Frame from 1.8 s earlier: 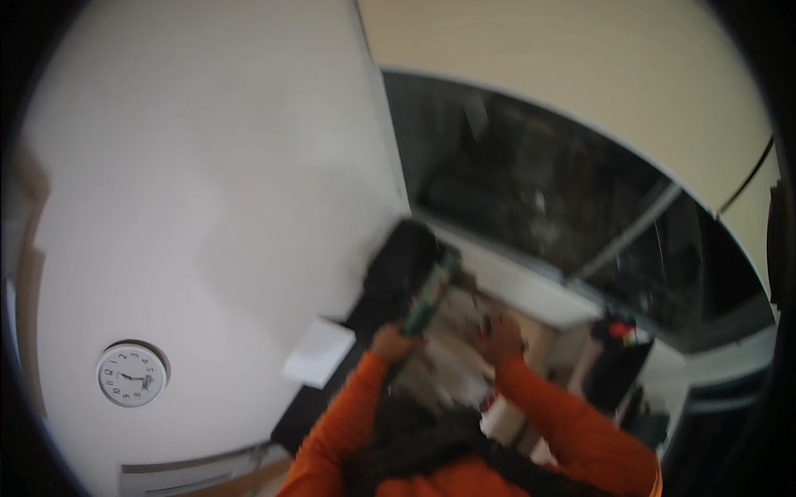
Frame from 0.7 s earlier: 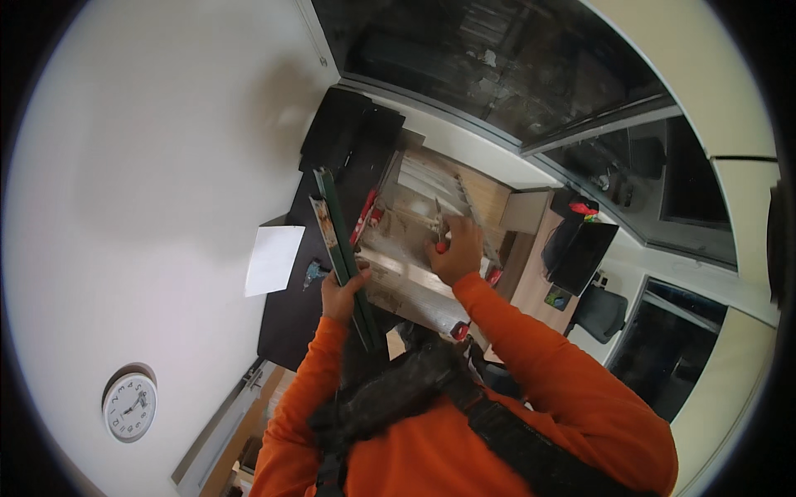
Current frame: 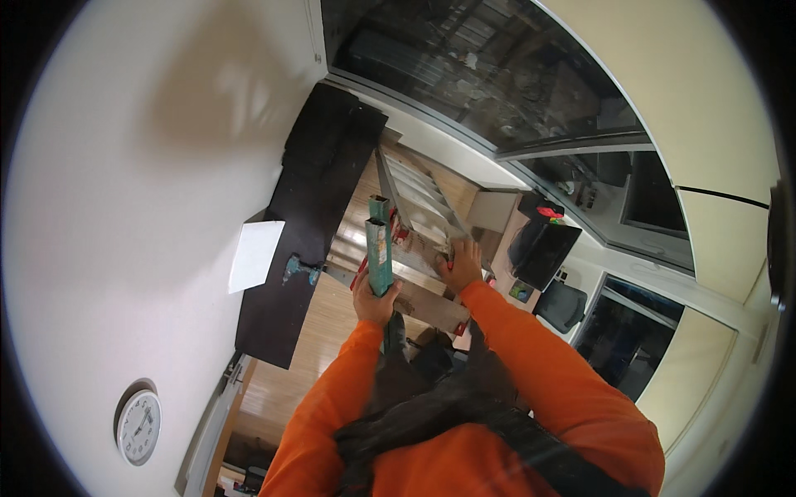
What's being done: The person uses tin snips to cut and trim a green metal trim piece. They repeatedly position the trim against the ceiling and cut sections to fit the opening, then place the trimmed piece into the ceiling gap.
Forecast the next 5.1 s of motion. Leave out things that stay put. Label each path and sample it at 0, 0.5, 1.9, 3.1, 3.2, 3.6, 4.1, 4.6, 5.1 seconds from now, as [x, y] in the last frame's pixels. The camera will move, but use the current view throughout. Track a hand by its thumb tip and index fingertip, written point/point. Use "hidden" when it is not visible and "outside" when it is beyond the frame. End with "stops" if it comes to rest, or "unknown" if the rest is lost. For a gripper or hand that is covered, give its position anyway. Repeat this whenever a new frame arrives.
green metal trim piece with a worn label: [381, 273] [385, 261] [294, 331] [521, 90] [530, 91] [474, 139] [417, 186] [340, 242] [99, 344]
green metal trim piece: [381, 211] [385, 209] [287, 361] [400, 276] [424, 267] [425, 287] [432, 292] [475, 462] [475, 462]
red-handled tin snips: [449, 252] [465, 204] hidden [429, 293] [429, 293] hidden hidden hidden hidden
left hand: [398, 284]/[385, 277] [400, 277]/[382, 267] [307, 316]/[311, 320] [400, 280]/[371, 264] [418, 279]/[393, 265] [431, 266]/[412, 275] [431, 271]/[433, 297] [325, 262]/[356, 235] [134, 356]/[149, 342]
right hand: [440, 259]/[451, 240] [456, 208]/[454, 194] [359, 312]/[354, 307] [502, 202]/[501, 178] [516, 208]/[515, 182] [483, 251]/[483, 229] [461, 278]/[465, 252] [421, 313]/[421, 271] [352, 317]/[324, 264]

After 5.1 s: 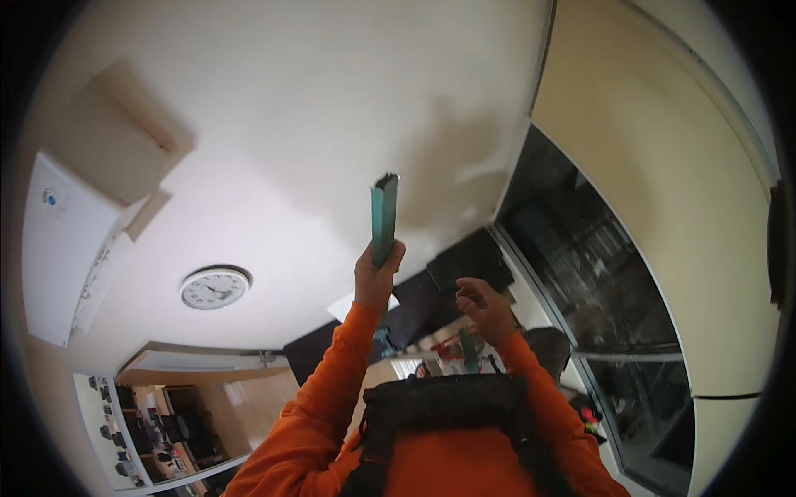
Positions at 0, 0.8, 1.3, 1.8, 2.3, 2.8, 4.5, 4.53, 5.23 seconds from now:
green metal trim piece with a worn label: [383, 230] [275, 243] [255, 187] [162, 190] [187, 266] [213, 257] [438, 363] [439, 361] [484, 316]
left hand: [398, 244]/[400, 248] [295, 234]/[298, 213] [262, 303]/[146, 324] [197, 207]/[186, 191] [241, 226]/[213, 218] [247, 230]/[224, 227] [461, 345]/[452, 345] [462, 344]/[453, 344] [483, 334]/[481, 330]
right hand: [458, 302]/[461, 281] [430, 213]/[406, 197] [442, 210]/[420, 200] [405, 214]/[404, 210] [196, 155]/[226, 162] [280, 191]/[279, 191] [472, 375]/[472, 376] [472, 376]/[472, 376] [528, 347]/[531, 350]

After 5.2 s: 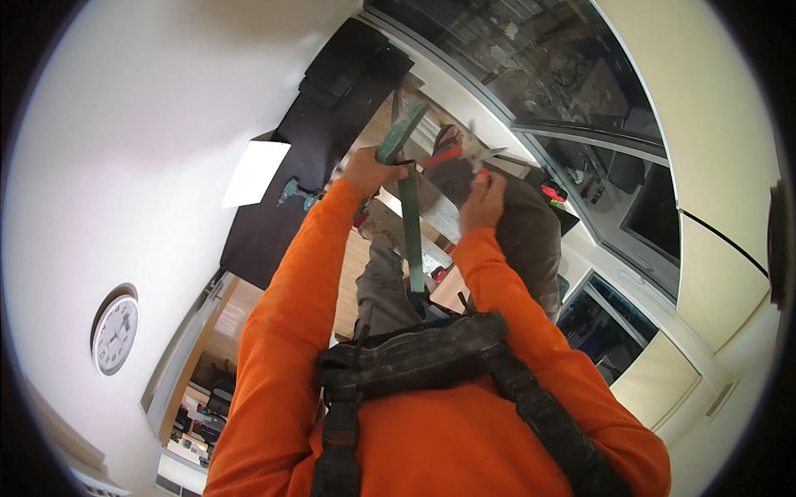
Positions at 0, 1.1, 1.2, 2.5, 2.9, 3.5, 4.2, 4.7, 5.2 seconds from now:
green metal trim piece with a worn label: [392, 143] [163, 252] [139, 276] hidden hidden hidden hidden hidden [58, 401]
left hand: [402, 172]/[396, 162] [146, 199]/[149, 186] [87, 237]/[115, 200] unknown
right hand: [478, 174]/[481, 173] [479, 295]/[478, 293] [471, 287]/[471, 284] unknown

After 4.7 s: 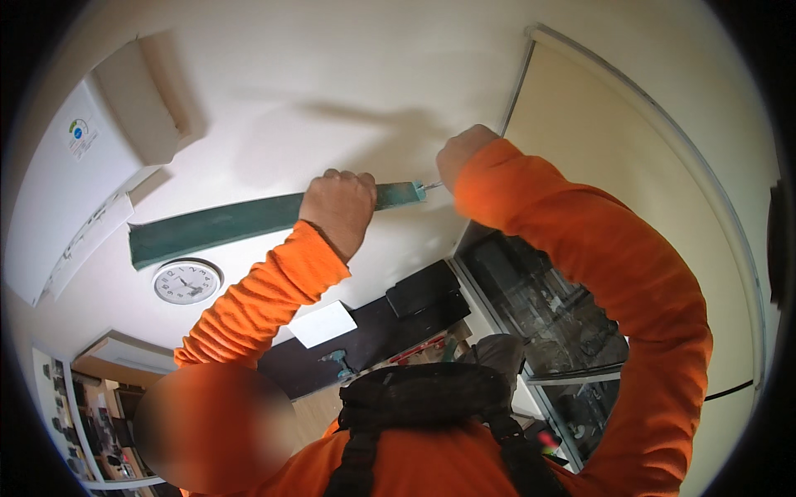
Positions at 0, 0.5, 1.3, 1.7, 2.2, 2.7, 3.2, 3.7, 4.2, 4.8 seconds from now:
green metal trim piece with a worn label: [292, 211] [324, 229] [307, 235] [288, 237] [245, 259] [227, 150] hidden [99, 127] [209, 136] [217, 134]
red-handled tin snips: [438, 185] [470, 208] [454, 226] [447, 224] [402, 226] [404, 210] [415, 241] [422, 259] stops
left hand: [352, 199]/[351, 191] [340, 243]/[319, 231] [341, 237]/[322, 220] [319, 234]/[320, 216] [282, 253]/[275, 229] [251, 167]/[228, 120] unknown
right hand: [458, 190]/[472, 182] [472, 218]/[483, 211] [461, 237]/[477, 236] [442, 237]/[458, 231] [399, 246]/[421, 243] [396, 236]/[396, 226] [402, 297]/[400, 294] [425, 281]/[426, 278] [410, 275]/[420, 276] [412, 270]/[425, 272]

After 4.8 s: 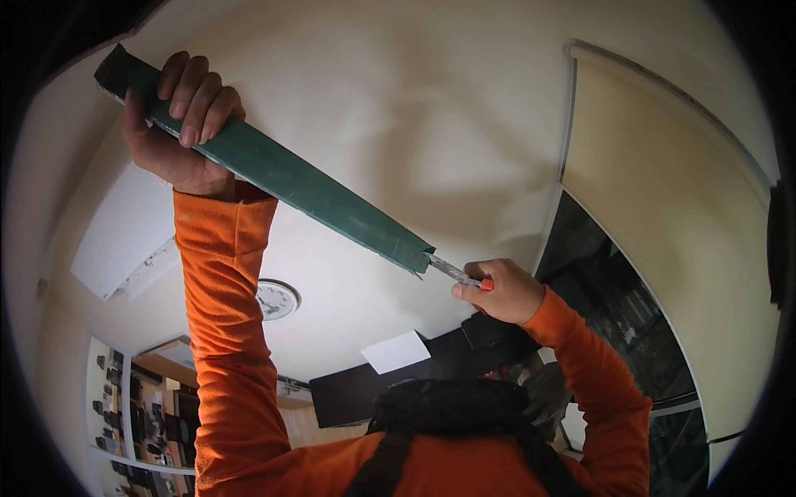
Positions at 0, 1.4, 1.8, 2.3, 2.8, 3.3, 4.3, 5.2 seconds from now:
green metal trim piece with a worn label: [274, 171] [286, 259] [272, 249] [261, 253] [282, 278] [307, 266] [319, 252] [341, 268]
red-handled tin snips: [469, 278] [454, 296] [436, 282] [413, 242] [443, 284] [392, 296] [377, 264] [383, 267]
left hand: [127, 100]/[163, 99] [195, 234]/[227, 235] [187, 229]/[221, 228] [264, 243]/[263, 234] [199, 288]/[220, 271] [237, 289]/[255, 277] [245, 266]/[267, 261] [296, 256]/[315, 252]
right hand: [456, 291]/[471, 294] [452, 303]/[458, 297] [439, 288]/[444, 282] [421, 253]/[434, 254] [429, 292]/[432, 285] [380, 293]/[386, 303] [384, 261]/[378, 281] [364, 280]/[362, 283]

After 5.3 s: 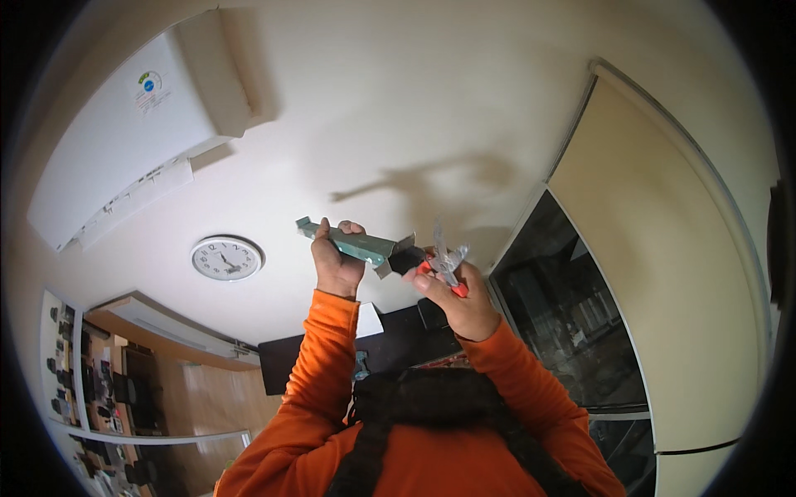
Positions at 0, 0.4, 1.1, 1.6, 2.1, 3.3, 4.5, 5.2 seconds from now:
green metal trim piece with a worn label: [358, 246] [346, 246] [339, 252] [308, 249] [139, 332] hidden [233, 220] [271, 210]
red-handled tin snips: [444, 265] [466, 286] [451, 298] [460, 259] [479, 258] hidden [520, 266] [520, 255]
left hand: [318, 218]/[338, 222] [303, 217]/[318, 217] [305, 215]/[327, 199] [261, 240]/[277, 219] [168, 347]/[118, 312] unknown
right hand: [420, 278]/[419, 272] [458, 295]/[472, 284] [455, 306]/[459, 284] [469, 270]/[478, 253] [465, 269]/[471, 268] [457, 341]/[460, 345] [509, 281]/[502, 275] [486, 261]/[487, 245]

